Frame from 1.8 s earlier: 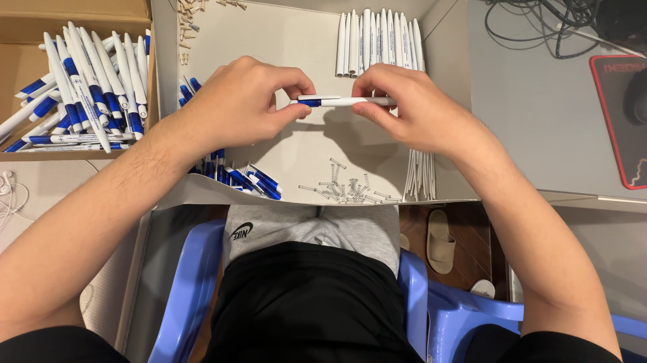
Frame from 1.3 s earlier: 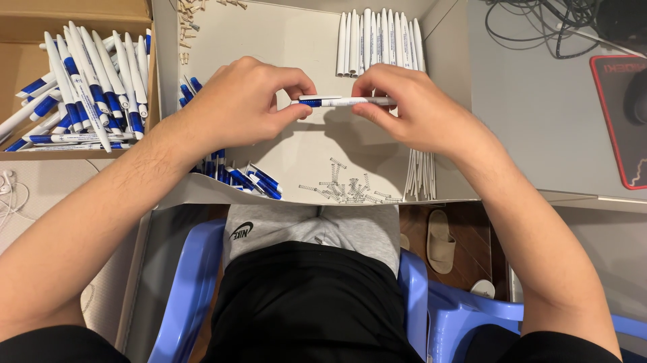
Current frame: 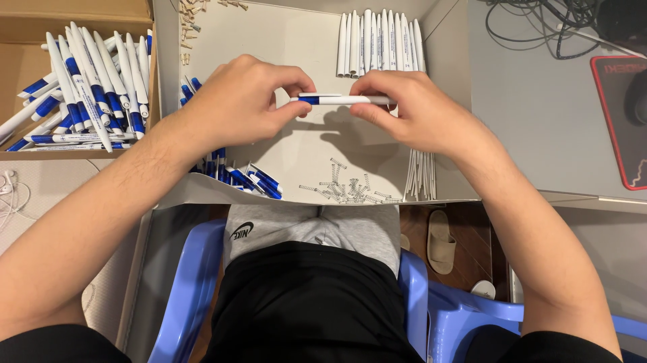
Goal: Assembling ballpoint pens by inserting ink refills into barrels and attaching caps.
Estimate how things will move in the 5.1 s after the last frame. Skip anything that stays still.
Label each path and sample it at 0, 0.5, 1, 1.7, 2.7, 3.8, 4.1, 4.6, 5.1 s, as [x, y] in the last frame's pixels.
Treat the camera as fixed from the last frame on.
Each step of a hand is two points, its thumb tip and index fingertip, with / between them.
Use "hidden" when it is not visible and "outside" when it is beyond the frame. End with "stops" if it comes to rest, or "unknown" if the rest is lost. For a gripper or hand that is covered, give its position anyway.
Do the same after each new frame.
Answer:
white pen with blue cap: [346, 100] [193, 83] [68, 70] hidden [117, 65] stops
small metal spring: hidden [340, 161] [340, 161] [339, 163] [354, 109] [300, 141] [333, 115] [346, 120] [346, 120]
left hand: [304, 106]/[310, 101] outside/[148, 31] [67, 103]/[47, 105] [270, 41]/[263, 35] [343, 115]/[351, 107] [301, 128]/[296, 131] [327, 113]/[323, 113] [339, 122]/[335, 121] [338, 123]/[333, 119]
right hand: [353, 107]/[353, 105] [364, 99]/[360, 100] [367, 162]/[360, 150] [356, 168]/[361, 168] [368, 114]/[376, 107] [395, 120]/[419, 132] [372, 123]/[370, 121] [366, 128]/[364, 126] [363, 127]/[363, 124]

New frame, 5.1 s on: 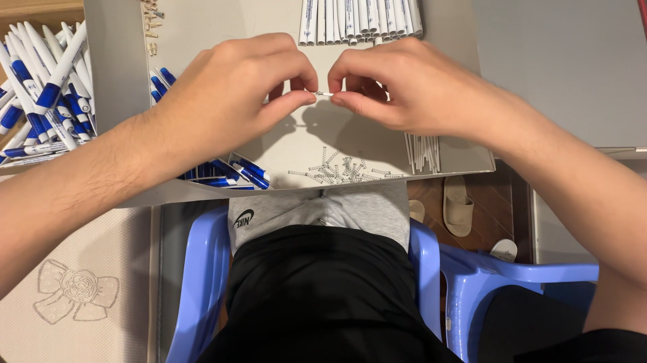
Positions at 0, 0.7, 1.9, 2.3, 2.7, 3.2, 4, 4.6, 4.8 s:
small metal spring: [318, 94] [337, 59] [354, 57] [356, 45] [351, 48] [354, 3] hidden hidden hidden
thin white ink refill: [346, 96] [374, 60] [377, 54] [380, 41] [381, 43] outside [241, 35] hidden hidden
white pen barrel: [304, 16] [304, 16] [304, 16] [304, 16] [310, 10] [293, 45] [261, 93] [260, 60] [262, 67]
left hand: [309, 98]/[303, 95] [310, 159]/[314, 142] [284, 108]/[289, 112] [225, 48]/[230, 43] [282, 20]/[290, 21] [279, 3]/outside [250, 52]/[247, 40] [225, 39]/outside [217, 35]/outside
right hand: [340, 100]/[339, 96] [358, 56]/[352, 66] [375, 56]/[369, 72] [379, 51]/[365, 53] [369, 49]/[362, 54] outside/[356, 2] [278, 32]/outside [348, 42]/[353, 49] [354, 76]/[356, 82]

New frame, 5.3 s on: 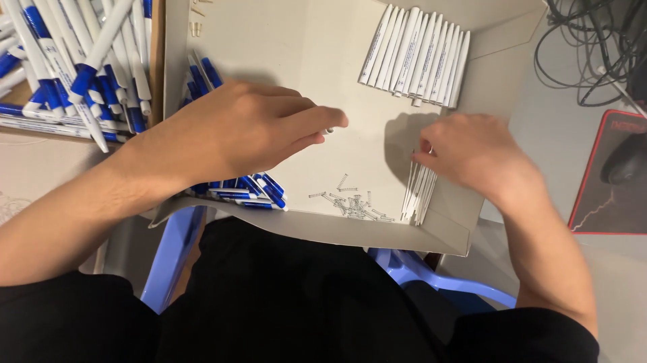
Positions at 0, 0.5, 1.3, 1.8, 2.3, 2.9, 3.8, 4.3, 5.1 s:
white pen barrel: [326, 131] [323, 143] [361, 135] [359, 134] [366, 124] [366, 127] [367, 126] [372, 124] [375, 120]
small beige click piece: hidden hidden hidden hidden [336, 87] [372, 114] [381, 113] hidden hidden
left hand: [316, 131]/[334, 122] [329, 145]/[330, 135] unknown
right hand: [417, 154]/[434, 160] [362, 153]/[359, 127] [370, 139]/[369, 133] [369, 138]/[369, 131] [375, 127]/[375, 121] [376, 130]/[376, 125] [375, 132]/[376, 122] [377, 129]/[375, 120] [388, 131]/[386, 124]

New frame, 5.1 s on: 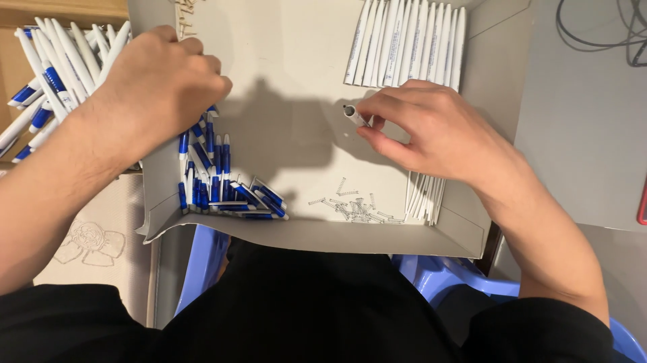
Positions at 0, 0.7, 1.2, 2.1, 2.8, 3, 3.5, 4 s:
white pen barrel: [361, 119] [369, 111] [358, 131] [348, 127] [360, 157] [356, 159] [362, 160] [364, 159]
blue and white pen cap: [212, 109] [244, 84] [272, 115] [292, 128] [296, 157] [298, 162] [295, 157] [295, 156]
left hand: [180, 89]/[189, 102] [238, 88]/[239, 81] [264, 126]/[255, 103] [281, 138]/[281, 120] [294, 170]/[298, 159] [296, 176]/[304, 160] [295, 168]/[295, 156] [293, 164]/[297, 152]
right hand: [363, 128]/[363, 121] [371, 121]/[368, 113] [368, 137]/[351, 129] [355, 132]/[338, 117] [374, 164]/[359, 148] [373, 161]/[357, 147] [377, 160]/[371, 155] [371, 165]/[369, 159]

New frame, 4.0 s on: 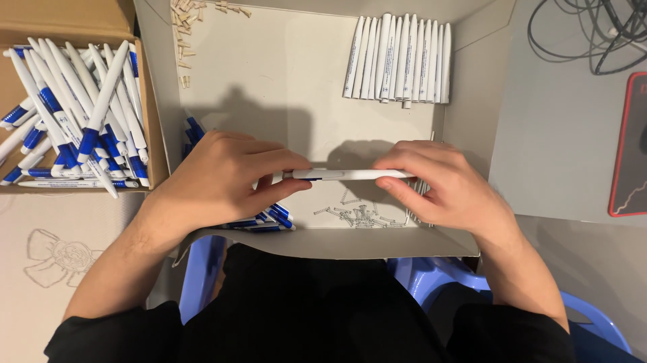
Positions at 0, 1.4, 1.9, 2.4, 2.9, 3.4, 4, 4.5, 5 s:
white pen barrel: [372, 174] [371, 176] [374, 175] [374, 174] [373, 179] [375, 176] [360, 178] [263, 88] [80, 64]
blue and white pen cap: [307, 174] [309, 176] [311, 175] [311, 175] [310, 177] [310, 178] [306, 173] [174, 111] [41, 126]
left hand: [306, 182]/[309, 171] [308, 185]/[309, 175] [309, 185]/[311, 174] [301, 181]/[315, 174] [304, 182]/[317, 177] [302, 185]/[319, 175] [297, 183]/[306, 169] [178, 122]/[165, 98] [50, 139]/[26, 126]
right hand: [380, 180]/[377, 174] [380, 183]/[380, 176] [378, 182]/[377, 174] [384, 179]/[374, 175] [385, 173]/[381, 183] [384, 175]/[374, 179] [376, 184]/[377, 203] [392, 155]/[385, 166] [416, 139]/[407, 132]

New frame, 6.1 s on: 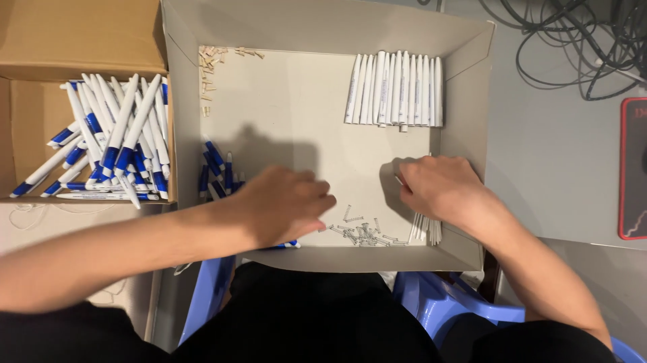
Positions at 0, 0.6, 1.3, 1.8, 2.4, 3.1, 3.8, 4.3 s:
thin white ink refill: [402, 179] [387, 181] [382, 182] [383, 179] [384, 178] [382, 182] [384, 176] [389, 178]
small metal spring: [332, 227] [338, 204] [345, 177] [341, 172] [343, 172] [357, 178] hidden hidden
left hand: [323, 220]/[317, 208] [315, 209]/[313, 206] [331, 176]/[329, 175] [331, 165]/[330, 166] [330, 160]/[330, 164] [342, 169]/[345, 173] [242, 173]/[254, 171] [236, 181]/[250, 176]
right hand: [408, 186]/[415, 191] [383, 183]/[384, 187] [381, 182]/[384, 188] [380, 180]/[380, 185] [381, 179]/[384, 184] [376, 181]/[377, 184] [380, 180]/[376, 183] [386, 180]/[389, 185]

